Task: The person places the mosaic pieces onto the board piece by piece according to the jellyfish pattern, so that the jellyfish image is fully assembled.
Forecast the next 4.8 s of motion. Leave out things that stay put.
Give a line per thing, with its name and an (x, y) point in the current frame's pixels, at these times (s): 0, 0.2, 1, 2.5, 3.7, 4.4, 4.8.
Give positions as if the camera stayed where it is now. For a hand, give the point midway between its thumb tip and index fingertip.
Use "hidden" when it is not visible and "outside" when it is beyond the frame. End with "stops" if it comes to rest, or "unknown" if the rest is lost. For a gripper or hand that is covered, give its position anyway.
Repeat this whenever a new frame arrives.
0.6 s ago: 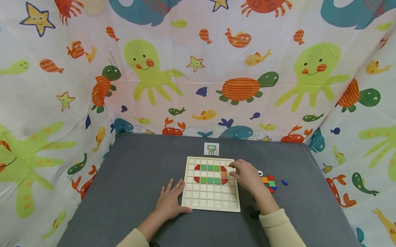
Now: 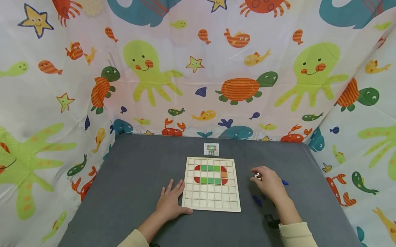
orange square tile: (264, 179) (264, 179) (264, 180) (240, 170) (202, 172) (197, 173) (197, 174)
right hand: (252, 174) (258, 177) (264, 180) (240, 171) (203, 171) (197, 172) (197, 172)

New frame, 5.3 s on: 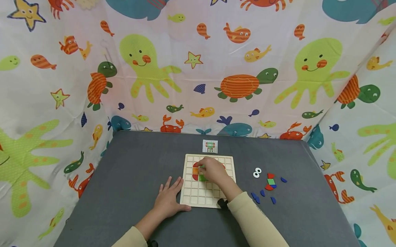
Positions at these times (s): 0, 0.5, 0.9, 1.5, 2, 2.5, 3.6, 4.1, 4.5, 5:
white round eye piece: (256, 174) (256, 174) (256, 174) (256, 175) (255, 176) (246, 169) (220, 166) (216, 171) stops
right hand: (199, 167) (218, 167) (239, 169) (256, 175) (255, 176) (245, 169) (220, 167) (215, 172) (215, 171) (220, 167)

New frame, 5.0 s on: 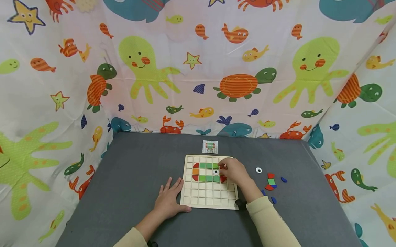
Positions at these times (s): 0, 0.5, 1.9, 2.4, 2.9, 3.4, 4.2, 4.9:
white round eye piece: (259, 170) hidden (257, 171) (247, 167) (231, 165) (218, 166) (205, 171) (203, 171)
right hand: (220, 168) (236, 165) (257, 171) (246, 167) (230, 165) (218, 166) (204, 172) (202, 171)

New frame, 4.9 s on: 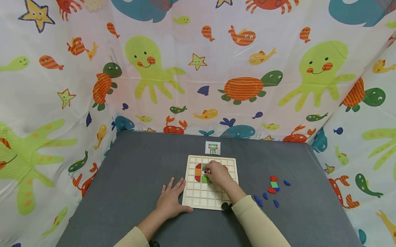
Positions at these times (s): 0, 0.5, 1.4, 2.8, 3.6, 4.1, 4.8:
green square tile: (274, 185) (274, 185) (274, 185) (274, 185) (273, 184) (270, 183) (261, 177)
right hand: (204, 172) (205, 171) (228, 173) (271, 182) (274, 185) (272, 184) (262, 177)

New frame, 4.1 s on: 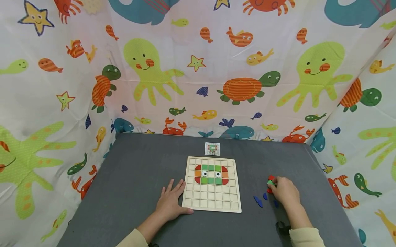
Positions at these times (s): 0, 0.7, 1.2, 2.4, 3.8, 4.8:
green square tile: (270, 183) (261, 177) (245, 173) (217, 180) (211, 188) (211, 188)
right hand: (271, 184) (261, 177) (246, 173) (216, 182) (218, 184) (247, 175)

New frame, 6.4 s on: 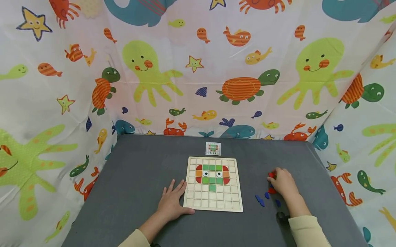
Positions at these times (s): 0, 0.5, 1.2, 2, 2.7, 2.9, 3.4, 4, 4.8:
red quarter-circle tile: (272, 175) (271, 175) (268, 174) (245, 175) (228, 182) (223, 186) (220, 187) stops
right hand: (271, 175) (271, 176) (266, 175) (244, 176) (227, 184) (223, 187) (220, 189) (219, 189) (232, 186)

